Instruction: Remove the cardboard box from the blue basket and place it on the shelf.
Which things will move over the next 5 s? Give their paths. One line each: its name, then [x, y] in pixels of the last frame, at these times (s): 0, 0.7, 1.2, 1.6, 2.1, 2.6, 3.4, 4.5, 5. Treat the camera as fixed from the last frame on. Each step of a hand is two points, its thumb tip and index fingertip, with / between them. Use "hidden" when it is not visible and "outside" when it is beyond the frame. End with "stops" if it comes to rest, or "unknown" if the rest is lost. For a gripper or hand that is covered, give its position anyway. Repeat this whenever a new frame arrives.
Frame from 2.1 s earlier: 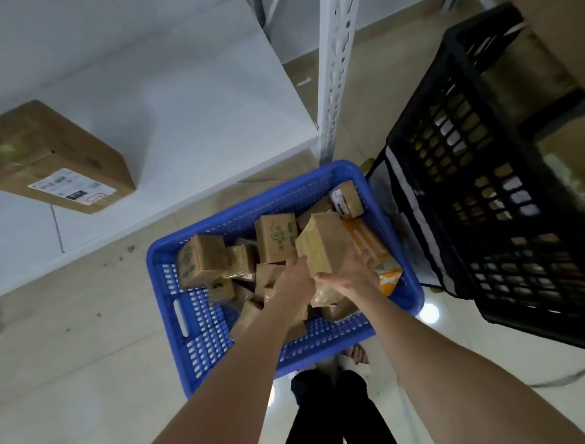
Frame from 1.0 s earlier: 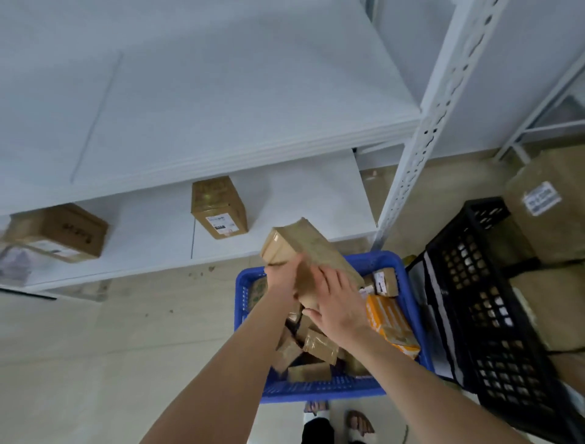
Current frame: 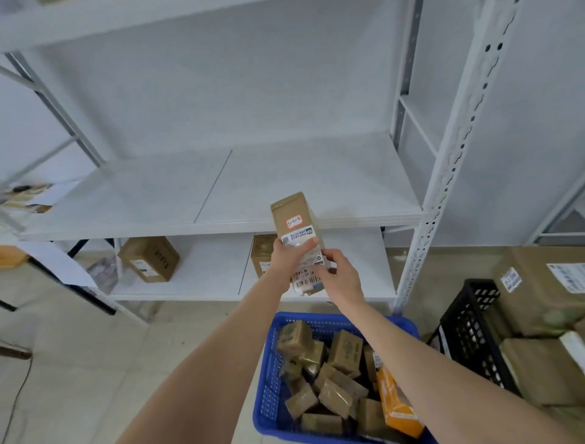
long brown cardboard box with white label: [298, 240] [300, 220] [316, 230] [322, 208] [320, 201] [300, 214] [156, 212] outside outside
left hand: [322, 237]/[301, 240] [301, 211]/[291, 224] [277, 224]/[268, 227] [291, 232]/[298, 230] [296, 207]/[305, 221] [275, 225]/[285, 230] [139, 218]/[150, 218] outside outside
right hand: [314, 264]/[318, 254] [336, 235]/[336, 256] [351, 201]/[341, 220] [323, 213]/[327, 204] [329, 210]/[330, 194] [309, 221]/[304, 221] [157, 221]/[164, 218] outside outside

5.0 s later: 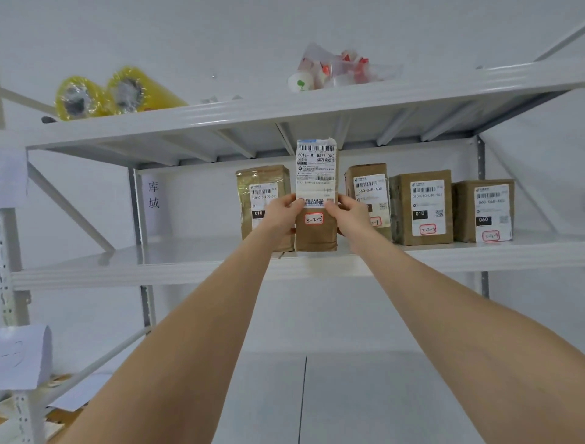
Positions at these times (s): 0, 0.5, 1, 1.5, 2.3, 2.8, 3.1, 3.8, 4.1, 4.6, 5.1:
long brown cardboard box with white label: [316, 195] [311, 209] [304, 210] [309, 209] [310, 210] [307, 210] [307, 210] [316, 239] stops
left hand: [302, 200]/[306, 198] [298, 215]/[301, 215] [300, 178]/[292, 147] [296, 180]/[308, 159] [299, 183]/[309, 163] [298, 187]/[307, 159] [302, 199]/[311, 173] [404, 397]/[408, 359] outside outside outside
right hand: [324, 202]/[323, 195] [321, 222]/[324, 207] [301, 234]/[305, 195] [325, 242]/[307, 207] [322, 240]/[308, 208] [321, 237]/[310, 204] [330, 246]/[324, 212] [445, 426]/[443, 380] outside outside outside

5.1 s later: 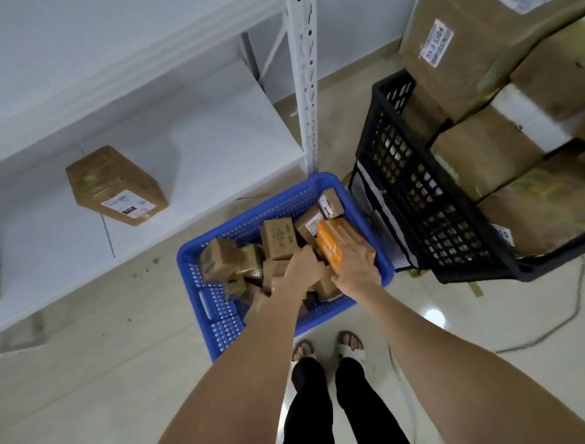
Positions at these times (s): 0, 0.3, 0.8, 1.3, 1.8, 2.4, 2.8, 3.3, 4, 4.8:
orange printed cardboard box: [343, 244] [345, 243] [336, 242] [317, 240] [240, 188] [88, 189] outside outside hidden hidden
left hand: [321, 262]/[310, 253] [338, 252]/[325, 263] [329, 253]/[332, 262] [312, 246]/[308, 254] [241, 214]/[206, 204] outside outside unknown
right hand: [338, 274]/[344, 242] [345, 264]/[345, 243] [339, 255]/[337, 254] [313, 249]/[329, 236] [245, 216]/[276, 196] [121, 66]/[178, 162] outside/[42, 178] outside outside unknown

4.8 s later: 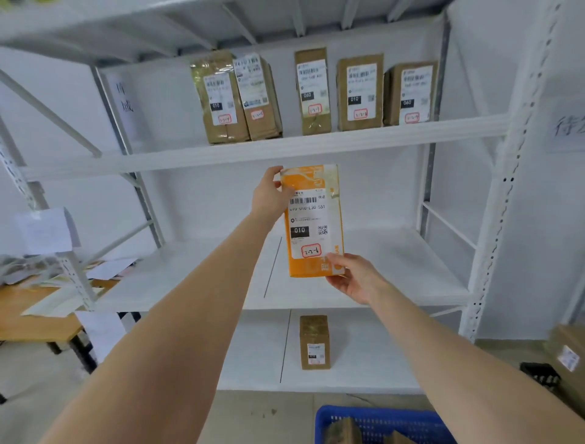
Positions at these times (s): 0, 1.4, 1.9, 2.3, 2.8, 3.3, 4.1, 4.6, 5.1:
orange printed cardboard box: [313, 221] [284, 69] [286, 62] [281, 80] [278, 89] [285, 89] stops
left hand: [292, 186]/[283, 167] [267, 60]/[256, 18] [266, 63]/[257, 23] [261, 80]/[260, 49] [263, 86]/[257, 62] [274, 99]/[267, 79] [260, 60]/[254, 25] [274, 63]/[279, 33] [275, 64]/[279, 36]
right hand: [324, 256]/[327, 257] [298, 112]/[305, 112] [299, 101]/[306, 99] [294, 114]/[302, 110] [291, 118]/[304, 110] [297, 118]/[309, 110] [296, 115]/[298, 79] [293, 118]/[283, 88] [291, 119]/[285, 90]

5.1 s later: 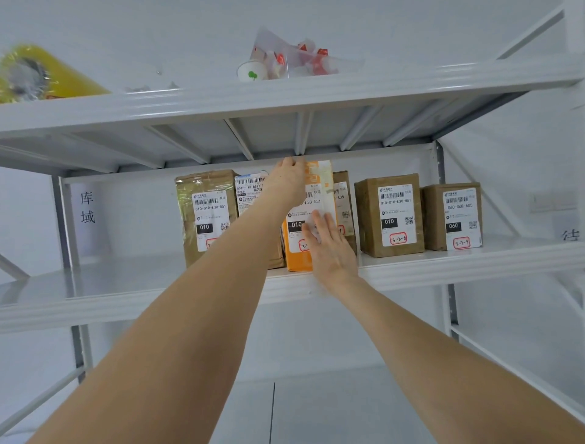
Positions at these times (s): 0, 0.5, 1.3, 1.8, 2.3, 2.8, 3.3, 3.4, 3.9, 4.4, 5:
orange printed cardboard box: [308, 215] [308, 215] [384, 272] stops
left hand: [294, 186]/[298, 156] [294, 188]/[299, 158] [302, 242]/[310, 206] [355, 375]/[357, 331] outside outside outside outside outside outside outside
right hand: [314, 250]/[305, 215] [317, 249]/[305, 217] [336, 267]/[325, 234] [403, 392]/[385, 345] outside outside outside outside outside outside outside

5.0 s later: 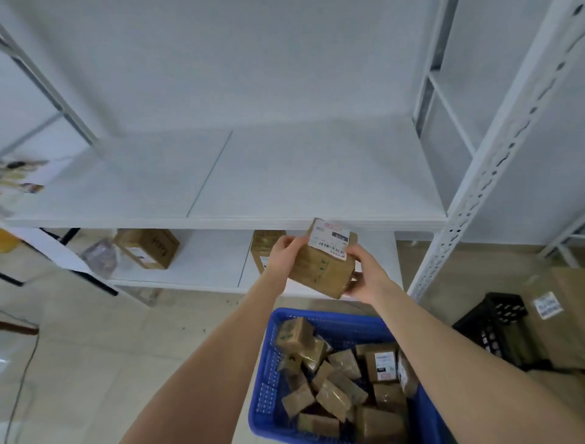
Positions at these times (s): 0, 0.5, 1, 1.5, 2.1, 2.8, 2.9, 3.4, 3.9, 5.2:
small cardboard box with green print: [324, 259] [303, 239] [298, 193] [301, 192] [260, 217] [201, 276] [204, 273] [225, 264] [235, 265] [304, 268]
left hand: [309, 237]/[305, 242] [288, 219]/[289, 219] [289, 193]/[271, 185] [281, 196]/[266, 180] [234, 224]/[228, 208] [178, 282]/[185, 276] [182, 278]/[187, 272] [210, 253]/[212, 261] [220, 260]/[225, 261] [289, 269]/[291, 266]
right hand: [340, 250]/[338, 253] [332, 204]/[323, 220] [318, 210]/[317, 212] [322, 220]/[322, 216] [276, 244]/[275, 239] [201, 295]/[210, 283] [203, 289]/[216, 276] [222, 261]/[228, 266] [238, 262]/[240, 267] [314, 273]/[308, 276]

